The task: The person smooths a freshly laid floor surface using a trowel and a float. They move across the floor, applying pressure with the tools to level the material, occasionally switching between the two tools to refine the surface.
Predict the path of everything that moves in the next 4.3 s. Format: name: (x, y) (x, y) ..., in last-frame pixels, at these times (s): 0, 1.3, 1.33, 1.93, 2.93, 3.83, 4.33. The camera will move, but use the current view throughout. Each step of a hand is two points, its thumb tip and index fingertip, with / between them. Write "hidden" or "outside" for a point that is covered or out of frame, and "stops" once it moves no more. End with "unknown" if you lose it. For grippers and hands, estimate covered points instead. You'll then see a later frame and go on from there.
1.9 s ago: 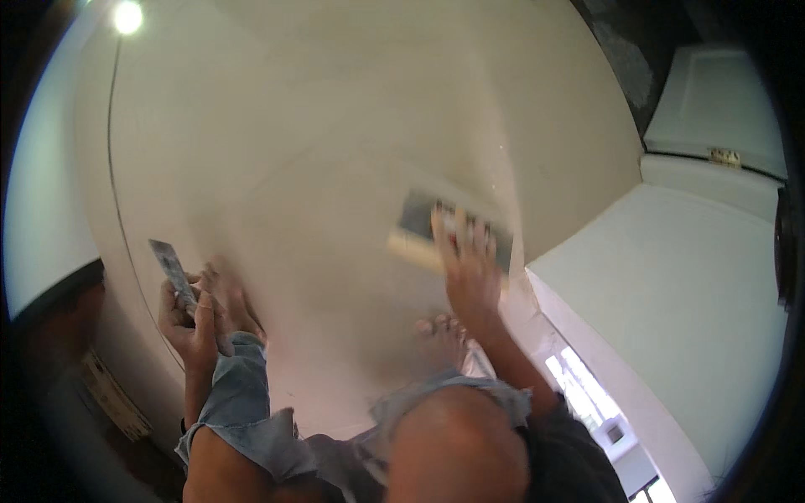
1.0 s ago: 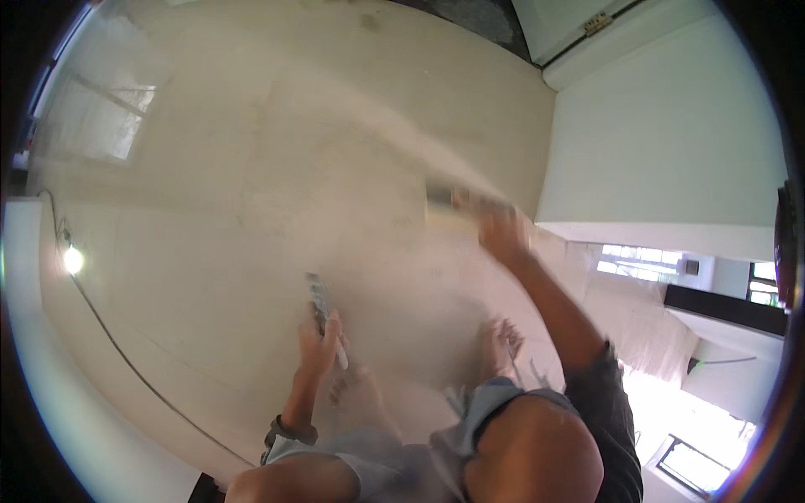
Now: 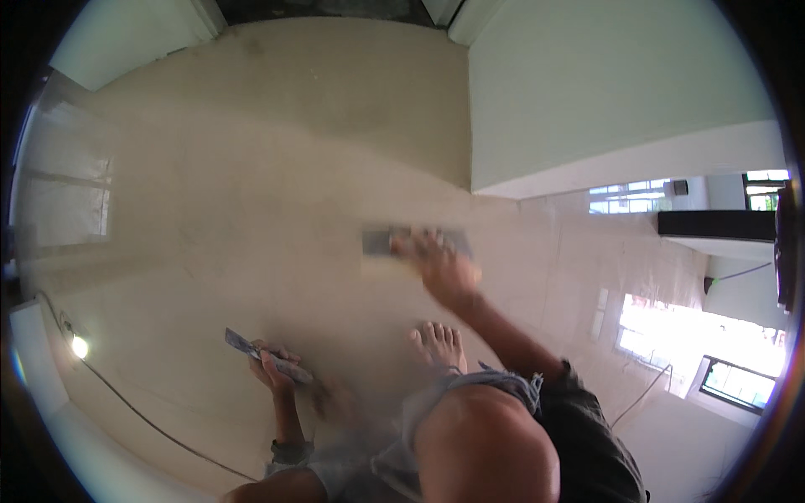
wide metal scraper with wooden grip: (418, 251) (497, 255) (498, 263) (511, 247) (352, 281) (346, 227) (335, 262)
left hand: (259, 351)/(265, 345) (255, 358)/(260, 351) (255, 358)/(261, 351) (258, 355)/(264, 347) (279, 354)/(287, 347) (277, 353)/(284, 343) (263, 357)/(273, 344)
right hand: (421, 262)/(398, 239) (506, 264)/(484, 241) (508, 263)/(486, 240) (521, 249)/(495, 225) (356, 270)/(333, 246) (358, 237)/(341, 215) (348, 265)/(324, 240)

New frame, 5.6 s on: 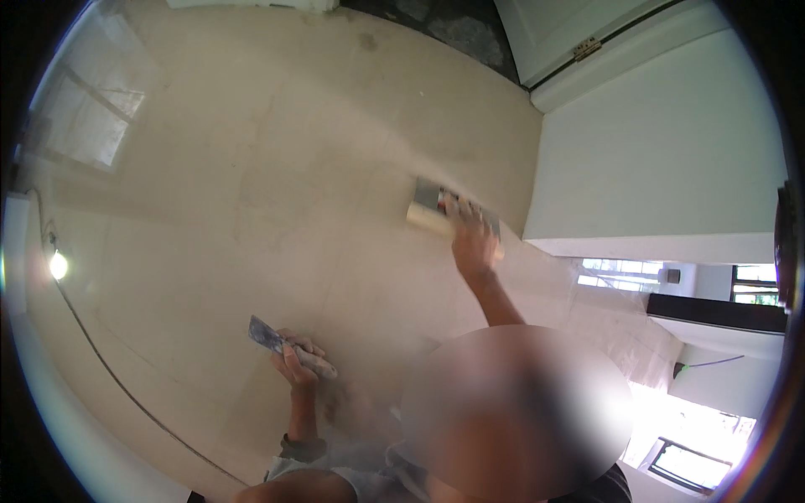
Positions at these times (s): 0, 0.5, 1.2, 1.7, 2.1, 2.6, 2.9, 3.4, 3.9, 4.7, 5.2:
wide metal scraper with wooden grip: (455, 216) (468, 232) (451, 200) (435, 139) (426, 175) (430, 189) (483, 161) (487, 128) (505, 96) (490, 86) (482, 92)
small putty knife: (291, 348) (289, 347) (281, 363) (285, 356) (289, 355) (287, 359) (287, 358) (290, 366) stops
left hand: (284, 345)/(292, 336) (275, 341)/(287, 334) (266, 354)/(284, 352) (273, 349)/(287, 348) (279, 349)/(293, 347) (278, 351)/(290, 348) (276, 352)/(293, 351) (283, 360)/(298, 359) stops
right hand: (459, 228)/(449, 201) (471, 234)/(459, 208) (452, 194)/(443, 169) (437, 162)/(432, 144) (427, 191)/(419, 168) (434, 189)/(420, 163) (480, 178)/(495, 149) (474, 122)/(504, 119) (489, 90)/(522, 87) (477, 77)/(510, 71) (470, 87)/(495, 74)

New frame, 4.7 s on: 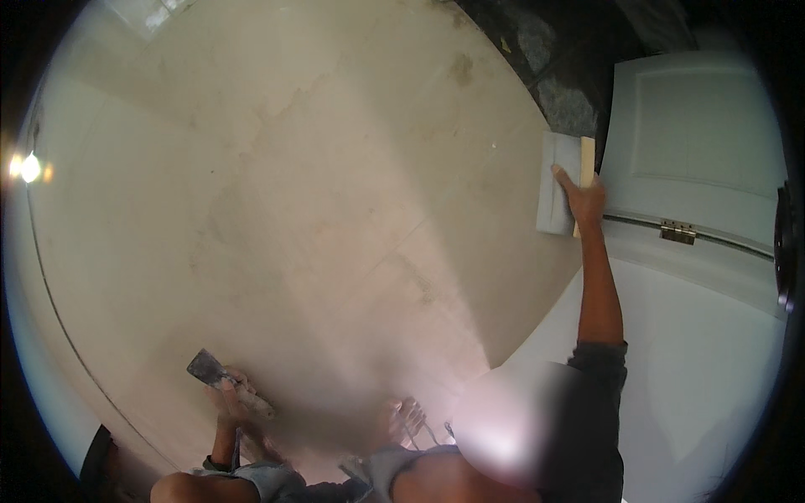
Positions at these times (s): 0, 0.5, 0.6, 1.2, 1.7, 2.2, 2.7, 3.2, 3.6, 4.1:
wide metal scraper with wooden grip: (565, 184) (554, 190) (551, 198) (555, 224) (547, 208) (565, 192) (531, 294) (515, 263) (517, 248) (574, 236)
small putty knife: (229, 385) (231, 383) (234, 381) (235, 377) (237, 378) (233, 378) (223, 364) (210, 360) (206, 359) (215, 362)
left hand: (225, 381)/(239, 377) (227, 378)/(239, 373) (228, 377)/(241, 373) (230, 373)/(247, 373) (232, 371)/(247, 375) (230, 373)/(240, 372) (224, 357)/(234, 358) (207, 350)/(217, 349) (204, 354)/(214, 350) (211, 355)/(219, 350)
right hand: (559, 170)/(592, 178) (547, 180)/(578, 177) (538, 191)/(571, 180) (541, 211)/(570, 211) (544, 200)/(571, 198) (548, 179)/(572, 184) (507, 298)/(534, 278) (525, 253)/(532, 228) (525, 250)/(530, 234) (560, 236)/(561, 235)

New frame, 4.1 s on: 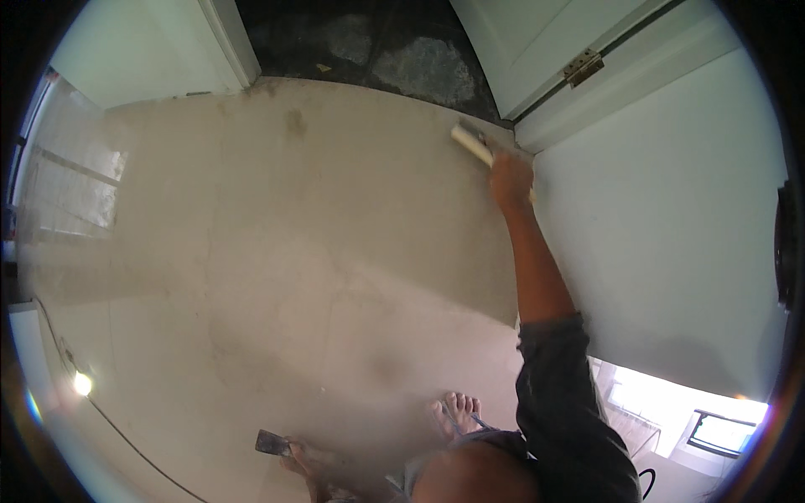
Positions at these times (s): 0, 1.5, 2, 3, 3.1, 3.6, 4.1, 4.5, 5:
wide metal scraper with wooden grip: (494, 156) (470, 175) (484, 156) (478, 179) (449, 236) (454, 259) (461, 278) (465, 214) (462, 193)
right hand: (482, 167)/(483, 164) (478, 173)/(463, 148) (488, 177)/(473, 152) (479, 196)/(471, 170) (456, 240)/(446, 215) (453, 249)/(450, 226) (455, 278)/(457, 260) (461, 224)/(463, 211) (459, 228)/(458, 206)

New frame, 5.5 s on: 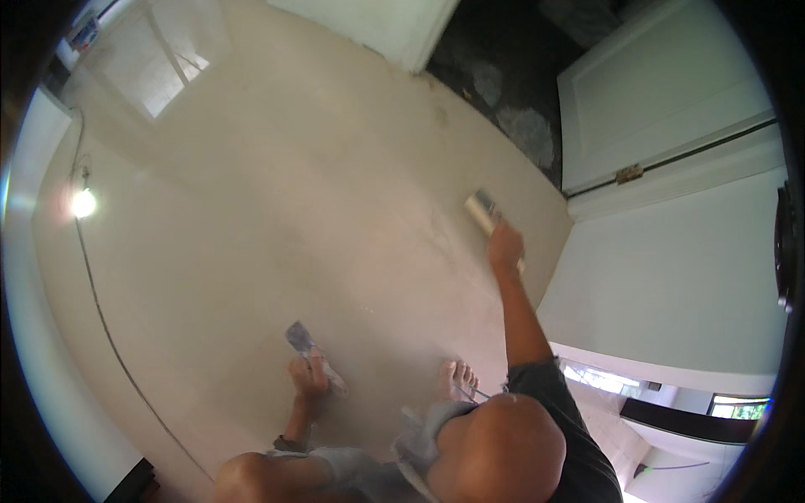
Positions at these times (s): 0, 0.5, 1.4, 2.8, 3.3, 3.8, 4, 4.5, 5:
wide metal scraper with wooden grip: (496, 226) (431, 253) (411, 195) (418, 161) (429, 172) (446, 142) (454, 177) (406, 218) (413, 199)
small putty knife: (314, 357) (222, 336) (149, 247) (322, 121) (324, 118) (324, 119) (328, 123) (322, 113) (318, 112)
left hand: (315, 357)/(317, 355) (224, 315)/(234, 335) (140, 202)/(150, 240) (325, 108)/(328, 125) (329, 106)/(332, 125) (329, 106)/(332, 127) (332, 109)/(333, 130) (321, 103)/(326, 122) (318, 97)/(322, 116)
right hand: (497, 244)/(499, 222) (440, 259)/(440, 230) (402, 185)/(409, 166) (418, 158)/(421, 137) (429, 182)/(417, 157) (452, 151)/(433, 135) (453, 178)/(438, 159) (403, 219)/(400, 200) (415, 201)/(417, 177)

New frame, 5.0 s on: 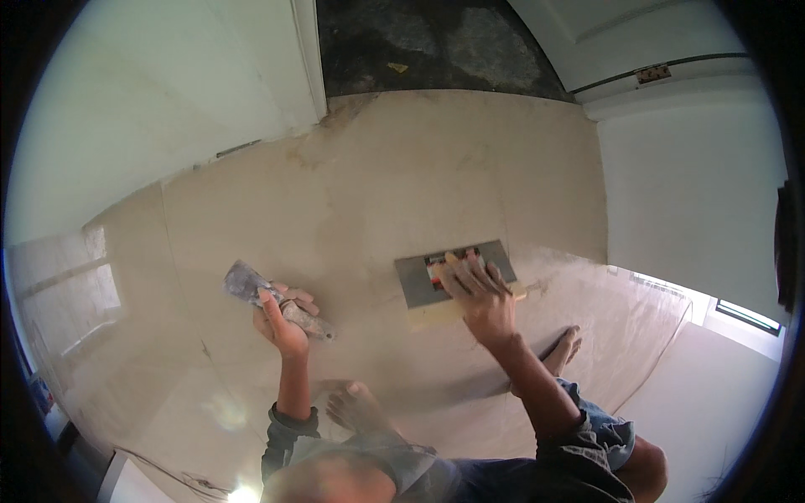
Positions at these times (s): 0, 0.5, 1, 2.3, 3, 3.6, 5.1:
wide metal scraper with wooden grip: (459, 283) (480, 241) (533, 278) (492, 142) (469, 129) (397, 141) (387, 166)
small putty knife: (275, 301) (281, 301) (287, 300) (291, 302) (293, 299) (297, 294) (281, 298)
left hand: (256, 294)/(279, 291) (260, 293)/(283, 292) (267, 292)/(289, 288) (281, 289)/(306, 293) (285, 285)/(311, 290) (285, 283)/(306, 285) (262, 291)/(286, 289)
right hand: (460, 277)/(440, 254) (481, 241)/(458, 225) (527, 274)/(556, 253) (489, 131)/(520, 113) (451, 120)/(499, 103) (383, 127)/(439, 118) (385, 180)/(361, 148)

